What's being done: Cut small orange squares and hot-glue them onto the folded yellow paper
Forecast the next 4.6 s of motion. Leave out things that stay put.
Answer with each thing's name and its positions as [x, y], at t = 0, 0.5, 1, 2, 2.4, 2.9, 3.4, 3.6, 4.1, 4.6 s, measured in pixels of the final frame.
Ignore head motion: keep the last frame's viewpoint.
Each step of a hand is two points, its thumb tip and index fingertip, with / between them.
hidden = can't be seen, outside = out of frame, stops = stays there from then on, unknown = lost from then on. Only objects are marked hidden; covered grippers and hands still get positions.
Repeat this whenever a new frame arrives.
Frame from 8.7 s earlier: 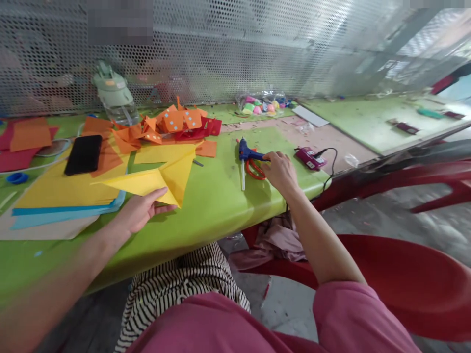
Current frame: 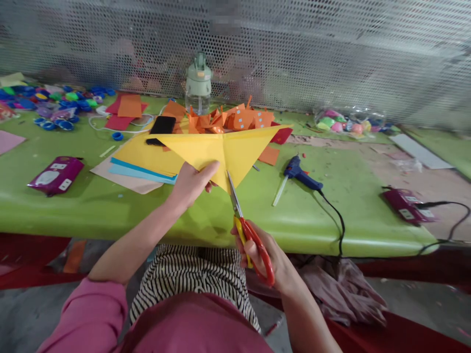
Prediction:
folded yellow paper: [223, 155] [223, 158] [224, 158] [232, 168] [233, 170] [237, 176] [237, 174] [240, 176] [247, 187] [231, 191]
red and yellow scissors: [244, 231] [245, 229] [245, 229] [247, 225] [249, 224] [252, 224] [252, 225] [254, 226] [262, 229] [258, 234]
left hand: [220, 162]/[217, 166] [221, 166]/[218, 168] [222, 168]/[218, 169] [227, 177]/[223, 181] [230, 179]/[225, 188] [233, 183]/[228, 195] [235, 181]/[233, 188] [236, 182]/[233, 191] [187, 246]/[189, 234] [219, 174]/[214, 177]
right hand: [244, 240]/[233, 237] [247, 238]/[234, 236] [240, 236]/[234, 238] [243, 231]/[234, 233] [243, 229]/[235, 232] [245, 226]/[238, 230] [248, 229]/[236, 231] [249, 229]/[235, 227] [258, 238]/[250, 237] [252, 246]/[255, 249]

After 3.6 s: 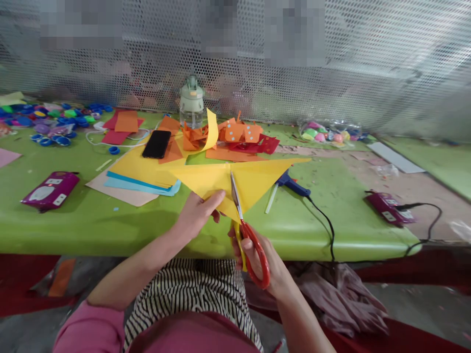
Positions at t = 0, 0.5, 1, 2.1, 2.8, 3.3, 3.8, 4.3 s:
folded yellow paper: [230, 185] [238, 196] [223, 200] [220, 201] [206, 186] [203, 202] [199, 204] [203, 202]
red and yellow scissors: [246, 233] [254, 236] [248, 242] hidden [249, 229] [259, 220] [253, 215] [276, 196]
left hand: [227, 192]/[225, 200] [181, 256]/[184, 244] [210, 184]/[206, 187] [210, 186]/[204, 191] [201, 174]/[199, 177] [202, 188]/[200, 190] stops
right hand: [241, 236]/[229, 235] [249, 245]/[243, 245] [244, 253]/[248, 257] unknown

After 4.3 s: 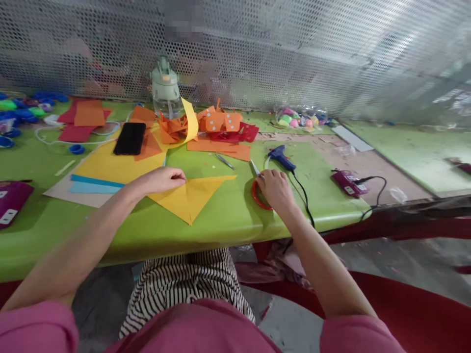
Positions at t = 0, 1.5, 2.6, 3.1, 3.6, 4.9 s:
folded yellow paper: [188, 196] [194, 212] [193, 215] [195, 213] [195, 211] [194, 203]
left hand: [184, 182]/[184, 184] [186, 228]/[186, 227] [186, 209]/[187, 209] [194, 226]/[188, 211] [190, 222]/[190, 217] [184, 219]/[191, 212]
right hand: [258, 178]/[258, 177] [207, 220]/[207, 221] [204, 216]/[198, 211] [202, 216]/[198, 209] [202, 217]/[199, 210] [204, 213]/[199, 207]

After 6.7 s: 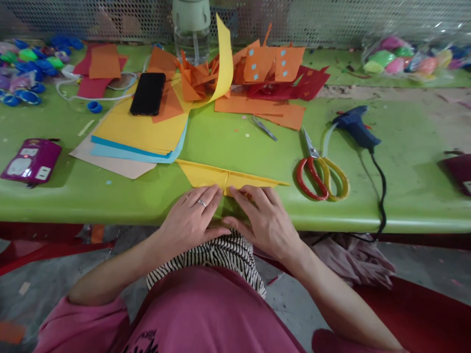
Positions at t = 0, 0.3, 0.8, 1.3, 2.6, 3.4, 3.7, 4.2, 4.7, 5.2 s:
left hand: [234, 231]/[220, 192] [233, 233]/[221, 191] [233, 236]/[221, 190] [234, 235]/[226, 190] [231, 231]/[227, 195] [218, 221]/[222, 197] [217, 219]/[224, 196] [228, 228]/[227, 196] [234, 234]/[227, 197] [235, 236]/[229, 196]
right hand: [224, 216]/[227, 188] [227, 212]/[230, 187] [225, 211]/[230, 184] [225, 214]/[231, 186] [225, 206]/[228, 177] [227, 214]/[229, 184] [226, 215]/[228, 183] [227, 213]/[227, 184] [230, 220]/[229, 191] [229, 221]/[230, 190]

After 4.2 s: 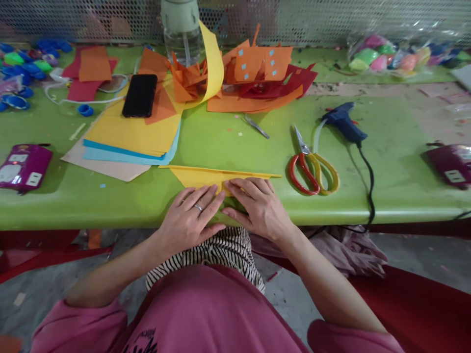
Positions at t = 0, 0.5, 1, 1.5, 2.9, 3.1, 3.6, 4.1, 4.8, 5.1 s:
folded yellow paper: [221, 181] [221, 180] [220, 179] [220, 182] [214, 181] [213, 181] [223, 184] [222, 185] [229, 135] [239, 150]
left hand: [225, 225]/[222, 194] [230, 232]/[222, 195] [231, 233]/[224, 194] [232, 234]/[222, 195] [207, 230]/[196, 191] [206, 213]/[198, 184] [214, 171]/[212, 171] [214, 169]/[216, 167] [219, 136]/[211, 139] [234, 146]/[226, 148]
right hand: [223, 211]/[222, 182] [226, 218]/[224, 189] [225, 219]/[225, 189] [232, 225]/[233, 192] [212, 215]/[213, 186] [211, 214]/[215, 187] [235, 174]/[230, 171] [235, 176]/[231, 174] [286, 149]/[303, 119] [255, 142]/[248, 146]

